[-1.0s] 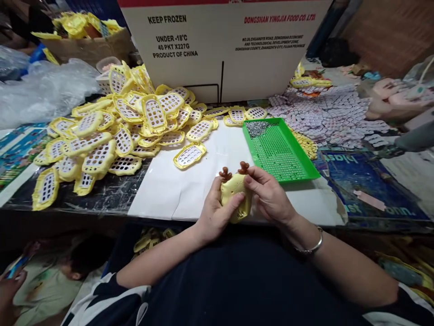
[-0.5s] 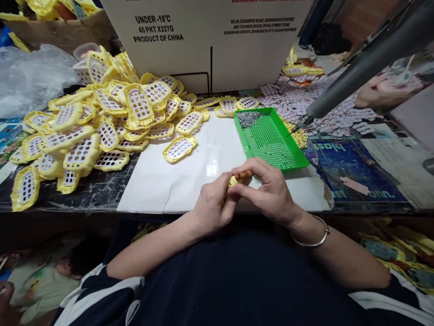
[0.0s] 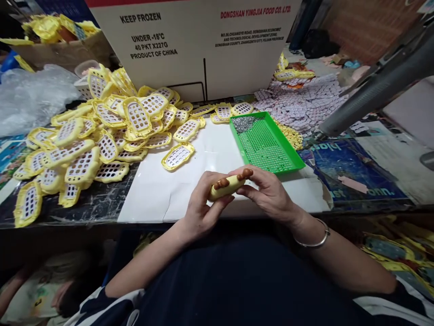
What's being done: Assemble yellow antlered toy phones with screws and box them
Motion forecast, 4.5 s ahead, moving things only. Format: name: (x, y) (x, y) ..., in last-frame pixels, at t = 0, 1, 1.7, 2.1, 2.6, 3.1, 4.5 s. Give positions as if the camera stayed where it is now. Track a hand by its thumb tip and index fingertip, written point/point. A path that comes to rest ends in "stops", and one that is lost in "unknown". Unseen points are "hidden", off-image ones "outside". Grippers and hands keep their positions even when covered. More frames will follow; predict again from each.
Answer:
yellow antlered toy phone: (228, 186) (215, 181) (229, 193) (226, 197) (226, 194) (217, 181) (230, 178)
grey electric screwdriver: (380, 83) (380, 83) (380, 83) (380, 83) (380, 83) (380, 83) (287, 68)
left hand: (229, 196)/(231, 183) (218, 188)/(203, 169) (224, 200)/(224, 186) (219, 203)/(224, 193) (223, 206)/(222, 186) (209, 189)/(215, 173) (212, 161)/(228, 157)
right hand: (234, 187)/(229, 181) (228, 189)/(226, 173) (245, 195)/(241, 187) (226, 201)/(227, 193) (232, 199)/(229, 187) (382, 87)/(368, 69) (254, 88)/(259, 88)

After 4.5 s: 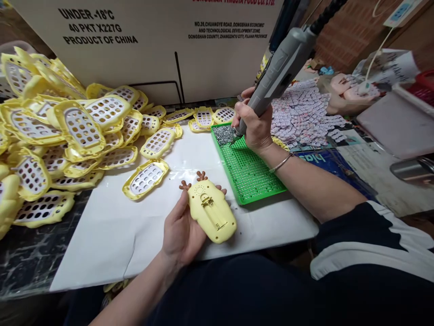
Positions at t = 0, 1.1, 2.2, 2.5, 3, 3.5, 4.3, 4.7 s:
yellow antlered toy phone: (211, 210) (207, 213) (209, 216) (210, 217) (215, 220) (225, 219) (231, 230) (222, 226)
grey electric screwdriver: (277, 77) (269, 128) (281, 112) (294, 109) (291, 108) hidden hidden hidden
left hand: (188, 189)/(208, 182) (183, 186)/(209, 183) (191, 185)/(212, 189) (216, 200)/(215, 189) (221, 199)/(213, 189) (237, 198)/(221, 183) (243, 212)/(227, 195) (236, 206)/(222, 194)
right hand: (235, 99)/(242, 97) (210, 153)/(220, 125) (210, 173)/(215, 154) (209, 172)/(211, 144) (204, 168)/(216, 146) unknown

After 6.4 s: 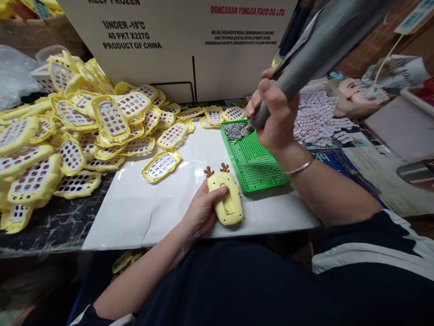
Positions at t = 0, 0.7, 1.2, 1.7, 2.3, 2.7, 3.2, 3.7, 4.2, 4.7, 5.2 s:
yellow antlered toy phone: (225, 197) (227, 202) (223, 195) (221, 193) (220, 192) (212, 187) (212, 189) (212, 191) (212, 188) (209, 188) (205, 183)
grey electric screwdriver: (315, 56) (331, 49) (344, 43) (283, 79) (279, 83) (325, 94) (341, 109) hidden (283, 74) (275, 83) (334, 96)
left hand: (231, 187)/(225, 176) (232, 189)/(224, 177) (219, 180)/(222, 170) (204, 171)/(218, 165) (201, 171)/(218, 166) (193, 168)/(207, 164) unknown

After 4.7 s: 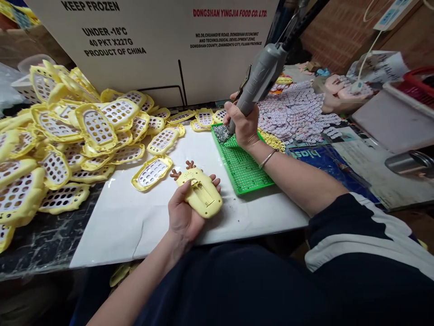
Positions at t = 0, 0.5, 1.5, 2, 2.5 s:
yellow antlered toy phone: (200, 192) (196, 188) (197, 190) (222, 206) (228, 225)
grey electric screwdriver: (258, 83) (305, 96) (297, 142) (394, 88) (394, 88)
left hand: (191, 181)/(202, 173) (185, 177)/(195, 172) (190, 176)/(197, 170) (229, 223)/(228, 194) (228, 207)/(234, 212)
right hand: (225, 98)/(230, 99) (249, 104)/(249, 102) (219, 185)/(227, 168) (281, 197)/(309, 134) (276, 250)/(248, 203)

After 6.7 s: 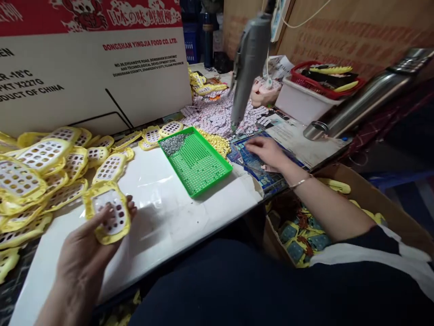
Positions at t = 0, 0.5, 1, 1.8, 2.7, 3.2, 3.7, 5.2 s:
yellow front shell with keyholes: (108, 212) (162, 205) (161, 205) (167, 202) (134, 221) (134, 226) (140, 225) (140, 222)
white rubber keypad: hidden hidden hidden hidden (154, 222) (135, 230) (139, 225) (139, 220)
left hand: (113, 210)/(111, 192) (164, 202)/(160, 188) (148, 198)/(158, 182) (138, 195)/(166, 178) (100, 220)/(130, 191) (97, 226)/(123, 194) (109, 222)/(134, 195) (108, 217)/(133, 197)
right hand: (245, 146)/(244, 147) (228, 146)/(229, 145) (242, 120)/(245, 127) unknown

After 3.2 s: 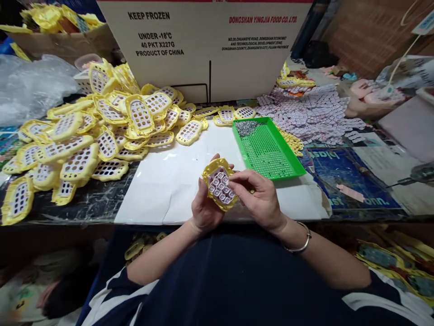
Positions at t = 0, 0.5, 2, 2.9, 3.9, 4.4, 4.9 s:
yellow front shell with keyholes: (221, 184) (220, 185) (215, 183) (213, 181) (215, 176) (223, 178) (231, 180)
white rubber keypad: (222, 187) (220, 185) (214, 181) (213, 180) (216, 174) (224, 176) (232, 178)
small yellow button strip: hidden hidden (235, 180) (219, 194) (220, 191) (226, 193) (232, 195)
left hand: (202, 171)/(215, 156) (203, 172)/(219, 160) (194, 168)/(216, 162) (192, 168)/(214, 161) (195, 157)/(221, 157) unknown
right hand: (230, 182)/(227, 181) (225, 181)/(220, 180) (233, 188)/(229, 173) (226, 196)/(216, 196) (345, 226)/(331, 229) (365, 253)/(369, 247) (409, 268)/(401, 256)

